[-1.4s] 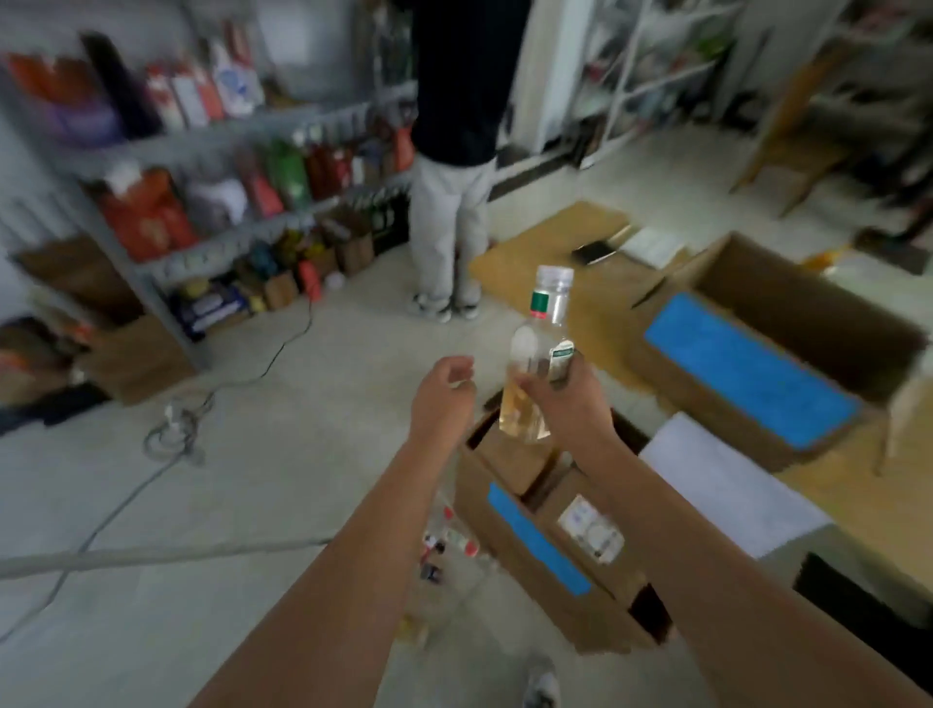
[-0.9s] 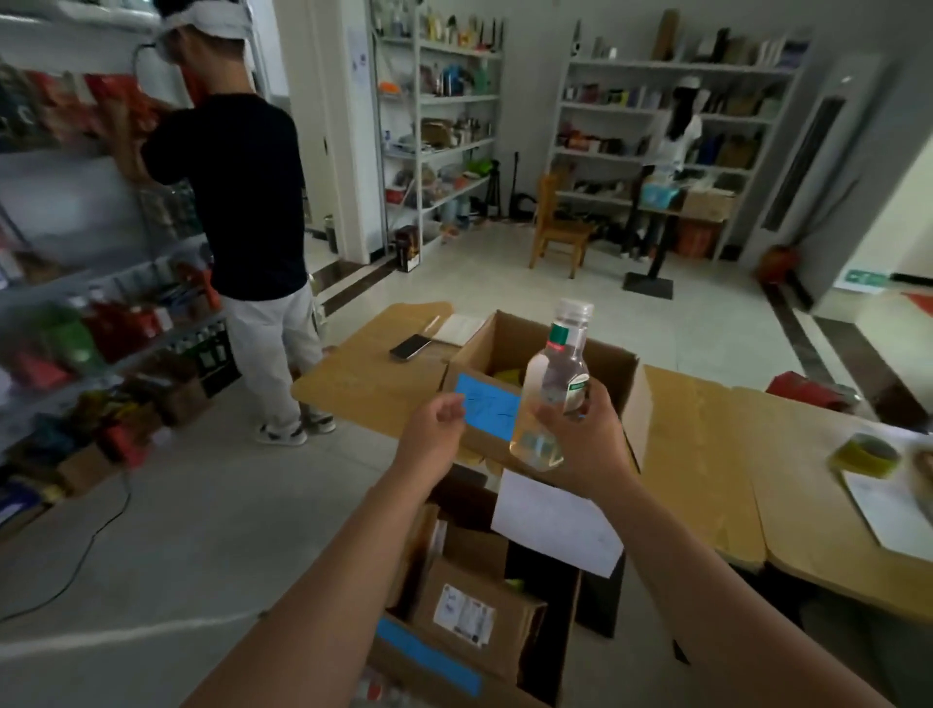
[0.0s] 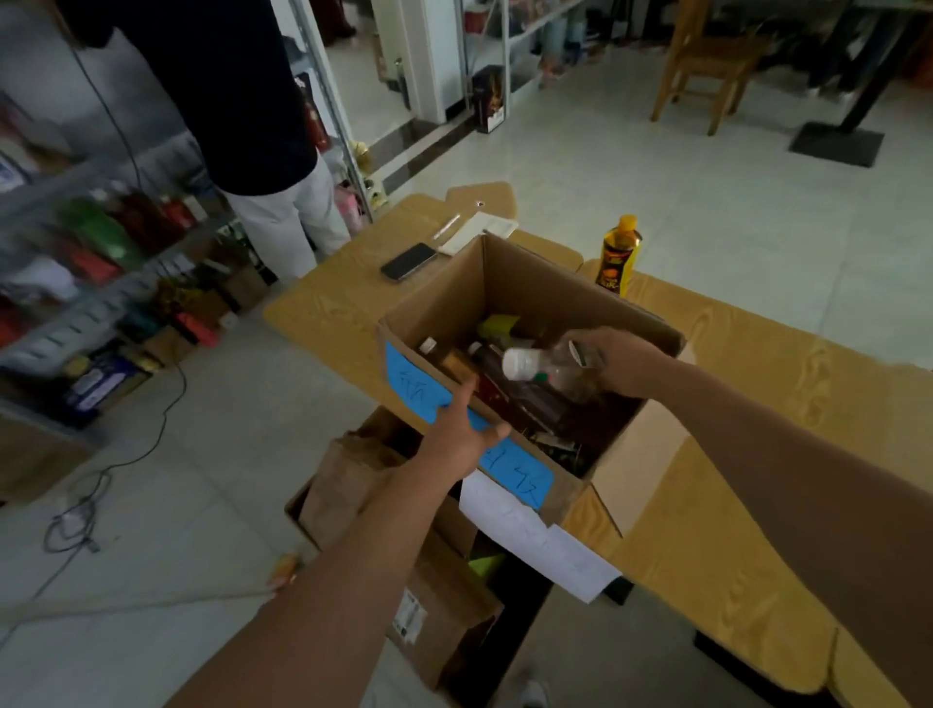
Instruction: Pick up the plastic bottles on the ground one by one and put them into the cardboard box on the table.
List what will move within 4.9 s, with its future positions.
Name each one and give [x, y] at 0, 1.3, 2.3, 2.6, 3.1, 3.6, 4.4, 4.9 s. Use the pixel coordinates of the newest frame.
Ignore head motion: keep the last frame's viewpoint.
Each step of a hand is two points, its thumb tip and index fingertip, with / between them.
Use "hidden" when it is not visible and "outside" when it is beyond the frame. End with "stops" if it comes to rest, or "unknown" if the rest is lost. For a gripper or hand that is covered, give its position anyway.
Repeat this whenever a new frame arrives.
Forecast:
small orange-label bottle with white cap: [297, 695] [297, 695] [297, 695] [297, 695] [291, 696] [274, 706] [43, 570] [421, 563]
left hand: [509, 423]/[476, 374] [271, 501]/[268, 467] outside outside outside outside [13, 593]/outside [250, 537]/[258, 524]
right hand: [584, 381]/[553, 347] [401, 385]/[389, 375] outside outside outside/[306, 693] outside/[284, 697] [7, 616]/[43, 570] [367, 590]/[433, 543]

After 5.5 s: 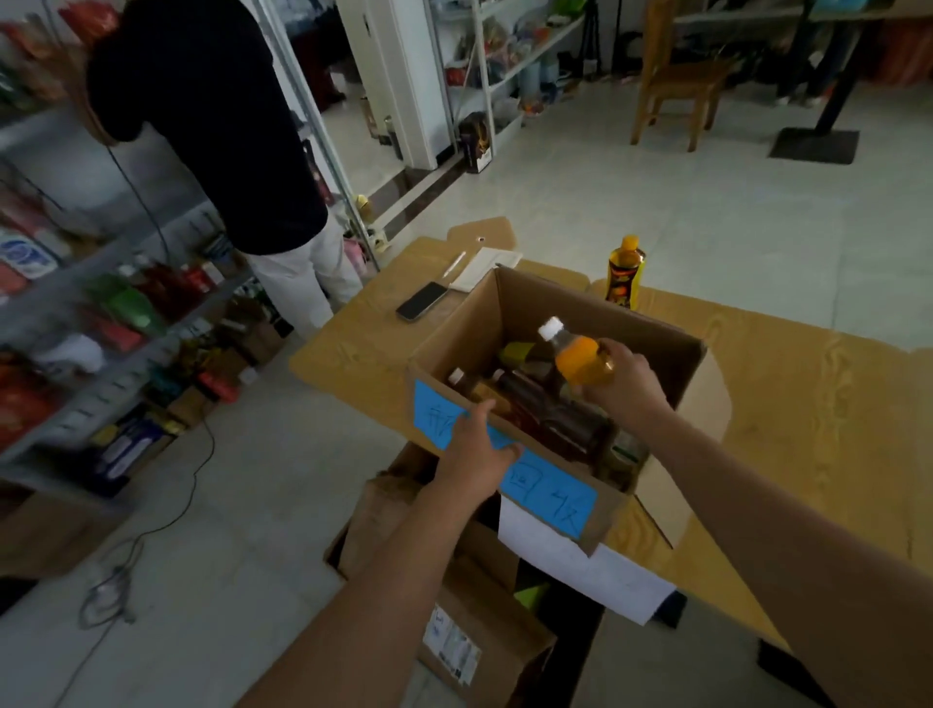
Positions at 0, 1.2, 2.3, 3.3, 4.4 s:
clear bottle with red-edged label and white cap: outside outside outside outside [96, 620]
left hand: [521, 441]/[496, 396] [394, 452]/[404, 451] outside outside outside
right hand: [571, 390]/[599, 341] [458, 389]/[463, 410] [234, 691]/[242, 695] outside/[333, 703] [51, 663]/[98, 613]

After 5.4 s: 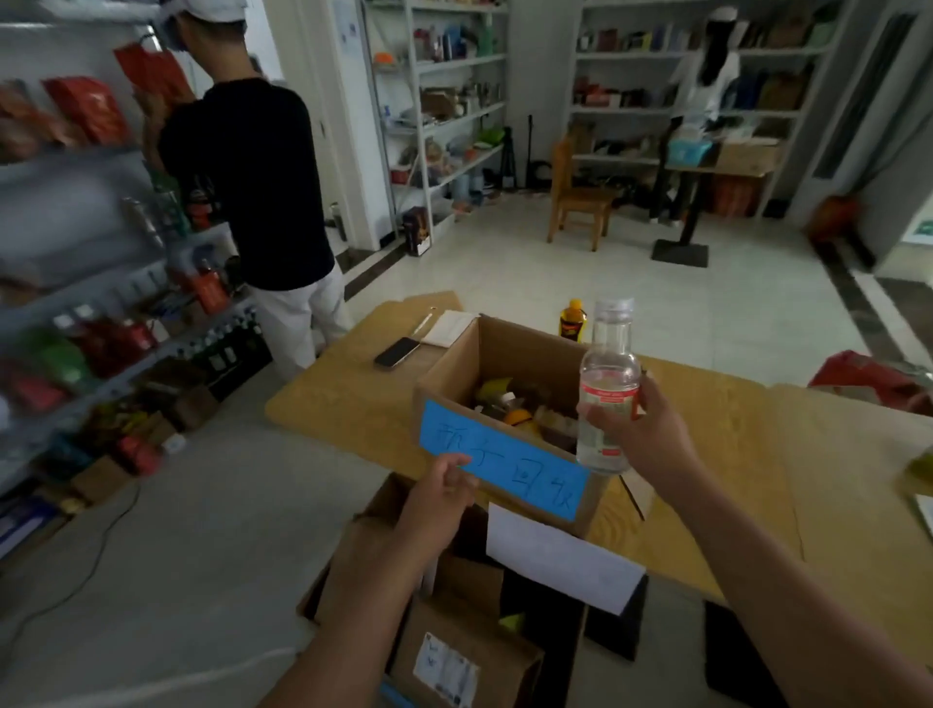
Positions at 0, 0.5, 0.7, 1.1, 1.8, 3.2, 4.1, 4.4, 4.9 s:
clear bottle with red-edged label and white cap: [608, 388] [539, 355] [506, 376] [504, 401] hidden hidden hidden hidden hidden
black-label bottle with black cap: outside outside outside outside outside outside outside outside [79, 591]
left hand: [474, 474]/[476, 458] [504, 439]/[489, 409] [501, 440]/[487, 405] [502, 440]/[488, 407] [374, 516]/[360, 486] outside outside outside outside/[0, 622]
right hand: [578, 403]/[605, 377] [522, 357]/[532, 364] [508, 378]/[513, 379] [513, 390]/[504, 382] [432, 406]/[425, 391] outside outside outside [68, 609]/[114, 532]

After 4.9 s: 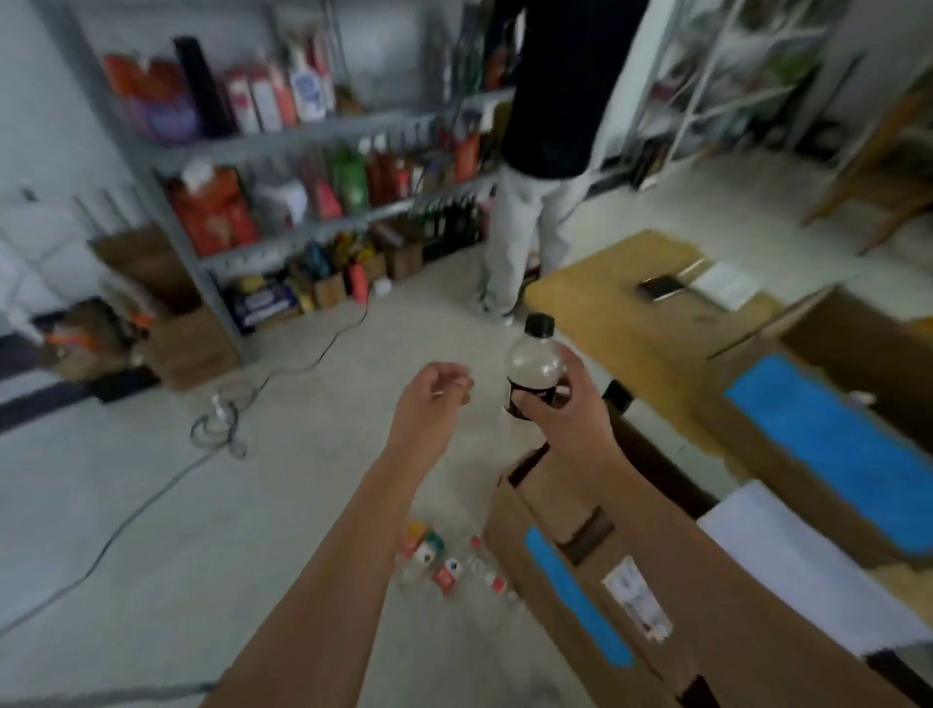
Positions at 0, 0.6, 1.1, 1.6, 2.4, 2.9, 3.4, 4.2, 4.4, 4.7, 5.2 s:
black-label bottle with black cap: [534, 382] outside outside outside outside stops
clear flat bottle with red and white label: [490, 575] [490, 575] [490, 575] [490, 575] [490, 575] [490, 575] [490, 575] [490, 575] [490, 566] [495, 575] [458, 491]
left hand: [462, 381]/[471, 377] [874, 366]/[897, 363] outside outside/[932, 436] [859, 453]/[876, 424] [536, 491]/[535, 481] [404, 572]/[408, 563] [450, 628]/[454, 618] [459, 627]/[462, 616] [460, 636]/[463, 625] [414, 516]/[417, 506]
right hand: [519, 392]/[550, 346] outside outside outside [897, 413]/[899, 385] [615, 458]/[620, 426] [489, 545]/[503, 524] [482, 592]/[490, 577] [486, 585]/[495, 559] [486, 586]/[499, 559] [440, 487]/[464, 470]

